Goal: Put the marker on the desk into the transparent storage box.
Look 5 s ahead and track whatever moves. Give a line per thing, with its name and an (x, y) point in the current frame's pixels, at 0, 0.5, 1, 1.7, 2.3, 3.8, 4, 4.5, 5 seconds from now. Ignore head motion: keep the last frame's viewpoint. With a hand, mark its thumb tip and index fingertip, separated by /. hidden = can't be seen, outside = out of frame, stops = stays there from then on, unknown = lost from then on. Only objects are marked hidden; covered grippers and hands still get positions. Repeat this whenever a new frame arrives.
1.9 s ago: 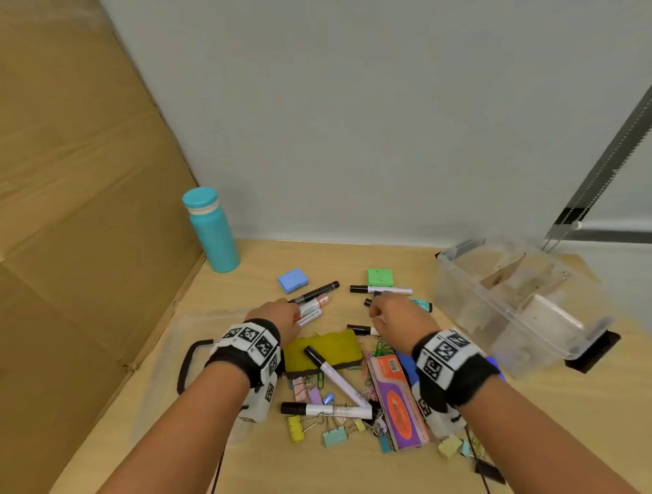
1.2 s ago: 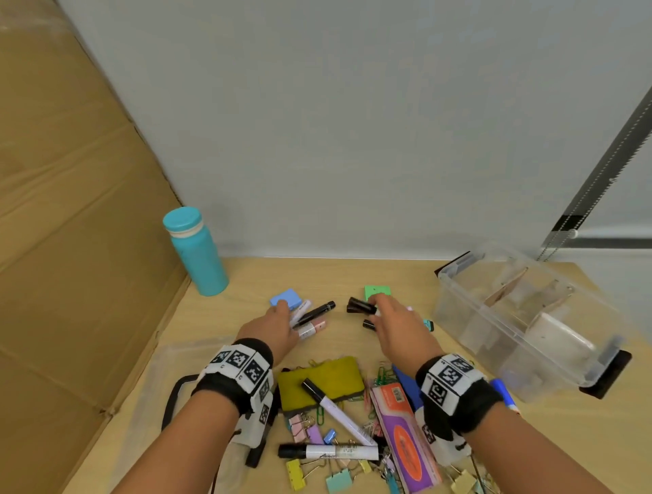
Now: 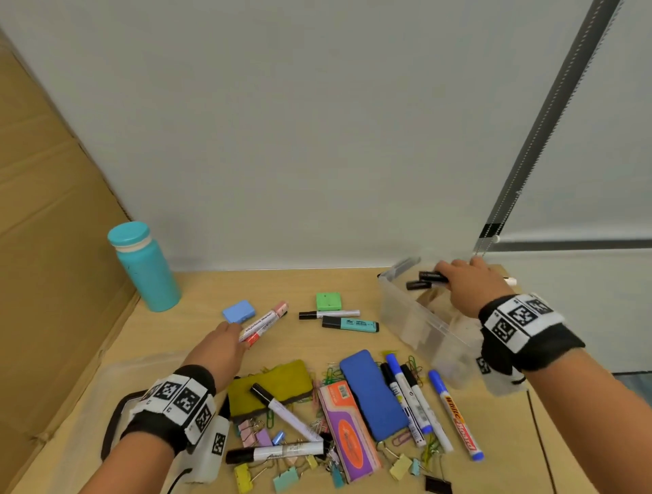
pair of slim black-capped markers: (432, 280) (437, 298) hidden hidden hidden hidden hidden hidden hidden
pair of white and pink markers: (263, 324) (286, 336) (316, 341) (458, 290) hidden hidden hidden hidden hidden
blue-capped whiteboard marker with red lettering: (455, 415) (455, 415) (455, 415) (455, 415) (455, 415) (440, 404) (447, 374) (452, 287) (434, 335)
plain white marker with black cap: (428, 409) (428, 409) (428, 409) (428, 409) (428, 409) (421, 391) (389, 351) (369, 325) (369, 328)
left hand: (246, 336)/(244, 328) (270, 349)/(268, 345) (303, 356)/(302, 348) (450, 298)/(433, 288) (444, 307)/(440, 307) (393, 354)/(404, 350) (366, 340)/(367, 334) (346, 334)/(348, 319) (348, 340)/(348, 326)
right hand: (453, 282)/(434, 273) (448, 299)/(424, 294) (471, 303)/(457, 285) (494, 320)/(516, 301) (492, 321)/(510, 301) (432, 411)/(437, 395) (439, 379)/(437, 340) (456, 290)/(440, 285) (480, 307)/(478, 287)

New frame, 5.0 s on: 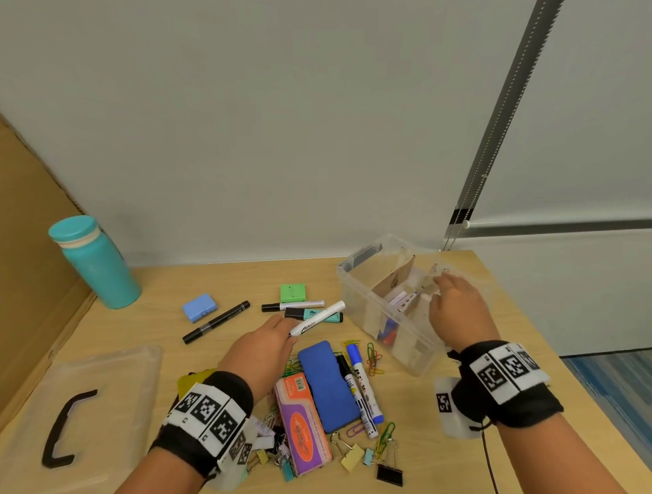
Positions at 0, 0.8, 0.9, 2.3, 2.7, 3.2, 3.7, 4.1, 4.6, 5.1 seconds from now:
white marker with blue cap and end: (365, 384) (365, 384) (365, 384) (377, 375) (413, 290) (400, 280) (396, 295) stops
black-capped marker with printed label: (358, 398) (358, 398) (358, 398) (362, 401) (350, 351) (334, 324) (340, 313) (415, 274) (417, 290) hidden
left hand: (297, 332)/(302, 317) (392, 294)/(395, 291) (396, 289)/(402, 276) (346, 367)/(347, 365) (333, 336)/(334, 335) (313, 327)/(317, 317) (322, 324)/(328, 307) (388, 296)/(393, 271) (397, 302)/(408, 284) (278, 333)/(290, 319)
right hand: (436, 294)/(436, 274) (447, 308)/(470, 288) (447, 308)/(469, 289) (380, 381)/(388, 378) (415, 296)/(416, 288) (407, 270)/(405, 279) (444, 297)/(463, 281) (443, 308)/(473, 288) (443, 308)/(472, 287) (443, 310)/(462, 281)

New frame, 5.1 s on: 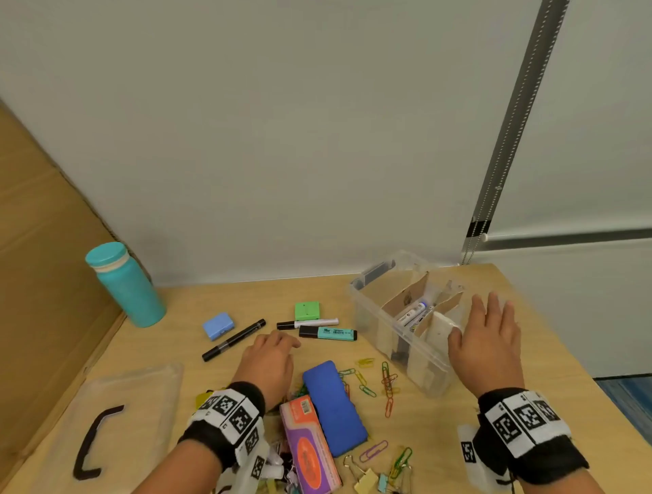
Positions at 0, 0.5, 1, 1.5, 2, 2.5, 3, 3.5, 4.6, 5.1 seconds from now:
teal highlighter with black cap: (328, 333) (328, 333) (318, 344) (393, 290) (408, 303) (419, 314) stops
thin white marker with black cap: (308, 324) (311, 322) (310, 327) (301, 325) (309, 327) (347, 315) (427, 290) (415, 305) hidden hidden
black marker: (233, 340) (233, 340) (233, 340) (233, 340) (233, 340) (233, 340) (233, 340) (233, 340) (233, 328) (179, 394)
pair of thick white markers with black caps: (235, 413) (235, 413) (235, 413) (235, 413) (235, 413) (235, 413) (235, 413) (235, 413) (235, 413) (210, 453)
left hand: (291, 351)/(302, 337) (291, 329)/(293, 317) (283, 340)/(287, 335) (288, 345)/(290, 338) (296, 349)/(298, 340) (335, 338)/(341, 327) (402, 303)/(404, 294) (408, 313)/(405, 294) (223, 352)/(218, 344) (176, 412)/(160, 411)
right hand: (457, 328)/(477, 298) (343, 343)/(335, 319) (338, 355)/(343, 338) (408, 282)/(409, 279) (426, 289)/(423, 304) (459, 325)/(488, 309) (454, 328)/(488, 308) (452, 328)/(486, 308) (377, 347)/(381, 324) (243, 446)/(254, 428)

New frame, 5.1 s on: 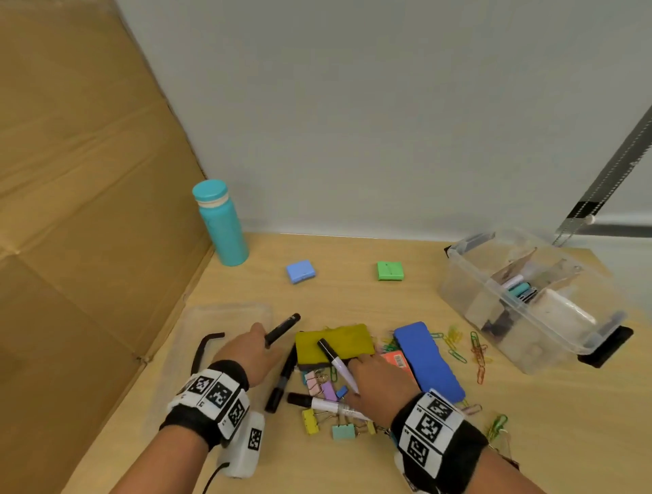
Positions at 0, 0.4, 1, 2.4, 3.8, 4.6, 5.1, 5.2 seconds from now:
black marker: (281, 330) (287, 344) (300, 309) (382, 291) (412, 290) (459, 285) (524, 284) (523, 285)
black marker: (282, 379) (282, 378) (305, 314) (385, 294) (545, 256) (487, 285) stops
pair of thick white markers with black caps: (333, 386) (327, 393) (381, 335) (578, 258) (484, 275) stops
left hand: (280, 345)/(265, 342) (295, 372)/(275, 365) (301, 322)/(286, 325) (392, 303)/(378, 308) (414, 305)/(432, 307) (469, 298)/(475, 268) (523, 288)/(521, 276) (527, 292)/(533, 278)
right hand: (346, 386)/(351, 372) (354, 396)/(355, 390) (393, 349)/(394, 352) (592, 249)/(588, 244) (587, 238)/(599, 226) (585, 315)/(612, 299) stops

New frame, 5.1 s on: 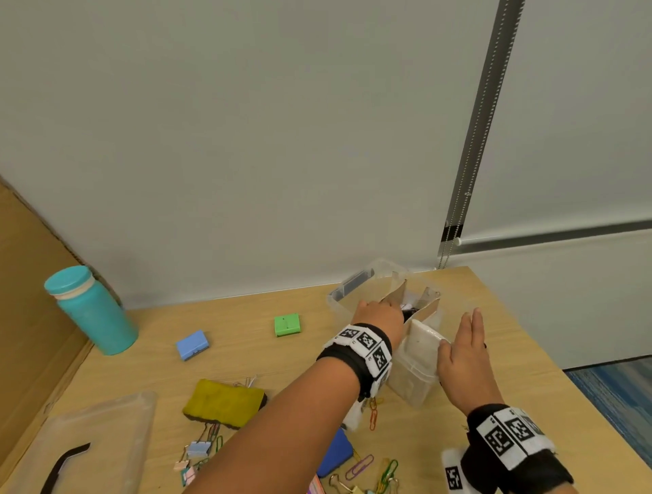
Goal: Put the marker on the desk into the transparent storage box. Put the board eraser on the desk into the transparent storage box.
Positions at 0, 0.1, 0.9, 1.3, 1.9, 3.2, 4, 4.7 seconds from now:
black marker: (409, 313) (409, 314) (387, 319) stops
transparent storage box: (399, 328) (399, 328) (383, 332) (373, 328) (360, 332) stops
yellow board eraser: (224, 403) (224, 403) (225, 403) (230, 405) (237, 412) (215, 383) (249, 372) (238, 384)
blue board eraser: (335, 452) (335, 452) (335, 452) (335, 452) (299, 417) (291, 404) (254, 421) (285, 429)
cluster of pink, white and green paper clips: hidden hidden hidden hidden hidden (214, 376) (244, 361) (234, 376)
left hand: (389, 324)/(390, 311) (393, 327)/(401, 311) (253, 400)/(263, 374) (222, 412)/(225, 378) (234, 426)/(246, 381) (194, 367)/(217, 359) (223, 349)/(254, 345) (212, 361)/(243, 355)
right hand: (444, 341)/(466, 316) (444, 341)/(466, 316) (435, 341)/(449, 311) (422, 322)/(428, 292) (298, 421)/(303, 377) (289, 375)/(284, 372) (242, 425)/(250, 386) (263, 439)/(281, 405)

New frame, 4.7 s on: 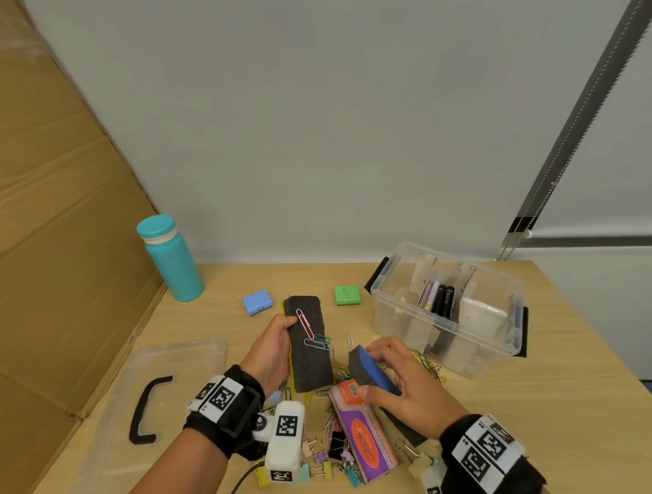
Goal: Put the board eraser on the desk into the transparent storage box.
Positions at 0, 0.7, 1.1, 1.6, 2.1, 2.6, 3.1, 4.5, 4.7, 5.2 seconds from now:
yellow board eraser: (308, 343) (304, 342) (310, 330) (308, 346) (298, 335) (290, 345) (304, 339) (283, 355) (289, 354) (288, 353)
blue board eraser: (381, 387) (359, 384) (326, 373) (352, 384) (353, 400) (349, 340) (333, 341) (308, 349) stops
cluster of pink, white and green paper clips: (313, 334) (303, 323) (311, 322) (321, 345) hidden hidden hidden hidden hidden hidden
cluster of green, white, yellow and red paper clips: hidden hidden hidden hidden hidden hidden (336, 342) (311, 349) (315, 357) (321, 351)
left hand: (295, 317)/(320, 316) (292, 318)/(317, 317) (301, 318)/(330, 327) (303, 319)/(321, 321) (294, 310)/(313, 311) (290, 318)/(306, 319) (313, 313)/(330, 308) (292, 320)/(310, 318) (300, 320)/(322, 320) (300, 320)/(318, 322)
right hand: (355, 394)/(361, 367) (331, 397)/(339, 360) (306, 406)/(308, 345) (339, 413)/(338, 360) (343, 431)/(338, 376) (340, 339)/(332, 311) (342, 304)/(327, 297) (333, 347)/(322, 325) (321, 339)/(314, 331) (322, 347)/(323, 344)

